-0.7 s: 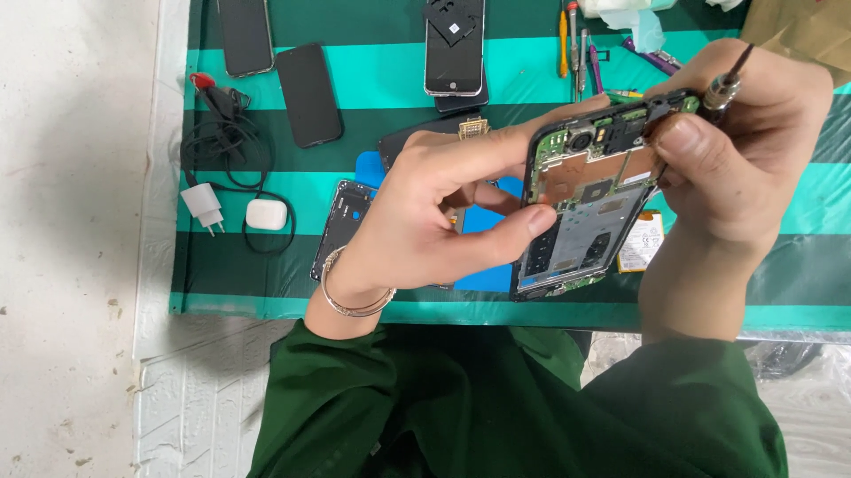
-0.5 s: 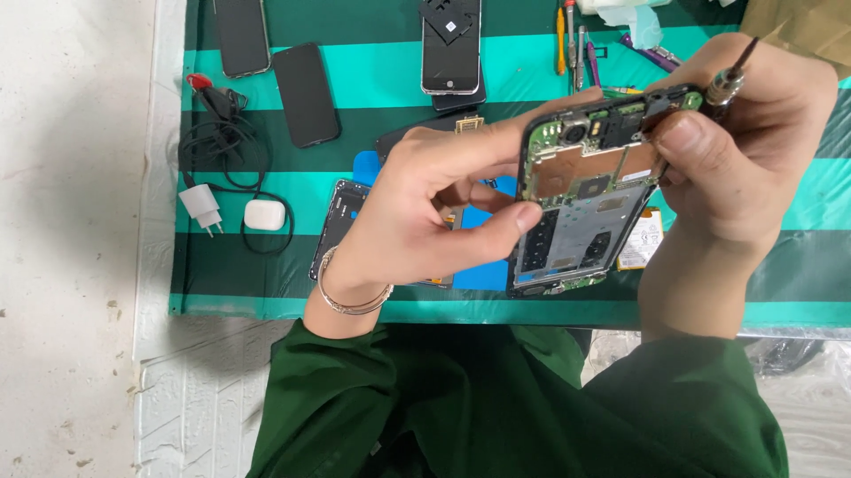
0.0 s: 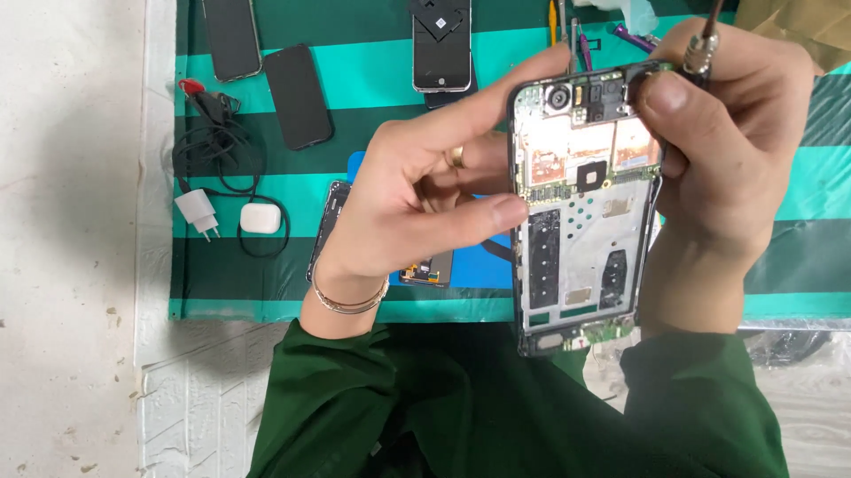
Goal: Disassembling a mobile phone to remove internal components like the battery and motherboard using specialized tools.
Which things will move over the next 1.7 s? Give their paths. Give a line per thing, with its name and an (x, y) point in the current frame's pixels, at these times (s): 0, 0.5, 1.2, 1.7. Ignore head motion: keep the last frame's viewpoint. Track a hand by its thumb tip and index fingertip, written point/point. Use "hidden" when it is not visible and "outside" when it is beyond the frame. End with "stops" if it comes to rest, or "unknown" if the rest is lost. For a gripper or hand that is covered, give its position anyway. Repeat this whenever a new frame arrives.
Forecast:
opened phone chassis with exposed motherboard: (586, 206) (587, 204) (583, 185) (571, 187)
silver precision screwdriver: (701, 53) (703, 52) (724, 86) (761, 74)
left hand: (522, 208)/(543, 64) (523, 195)/(540, 57) (517, 183)/(552, 75) (508, 174)/(530, 63)
right hand: (650, 77)/(671, 139) (645, 79)/(674, 134) (671, 111)/(656, 124) (708, 101)/(672, 83)

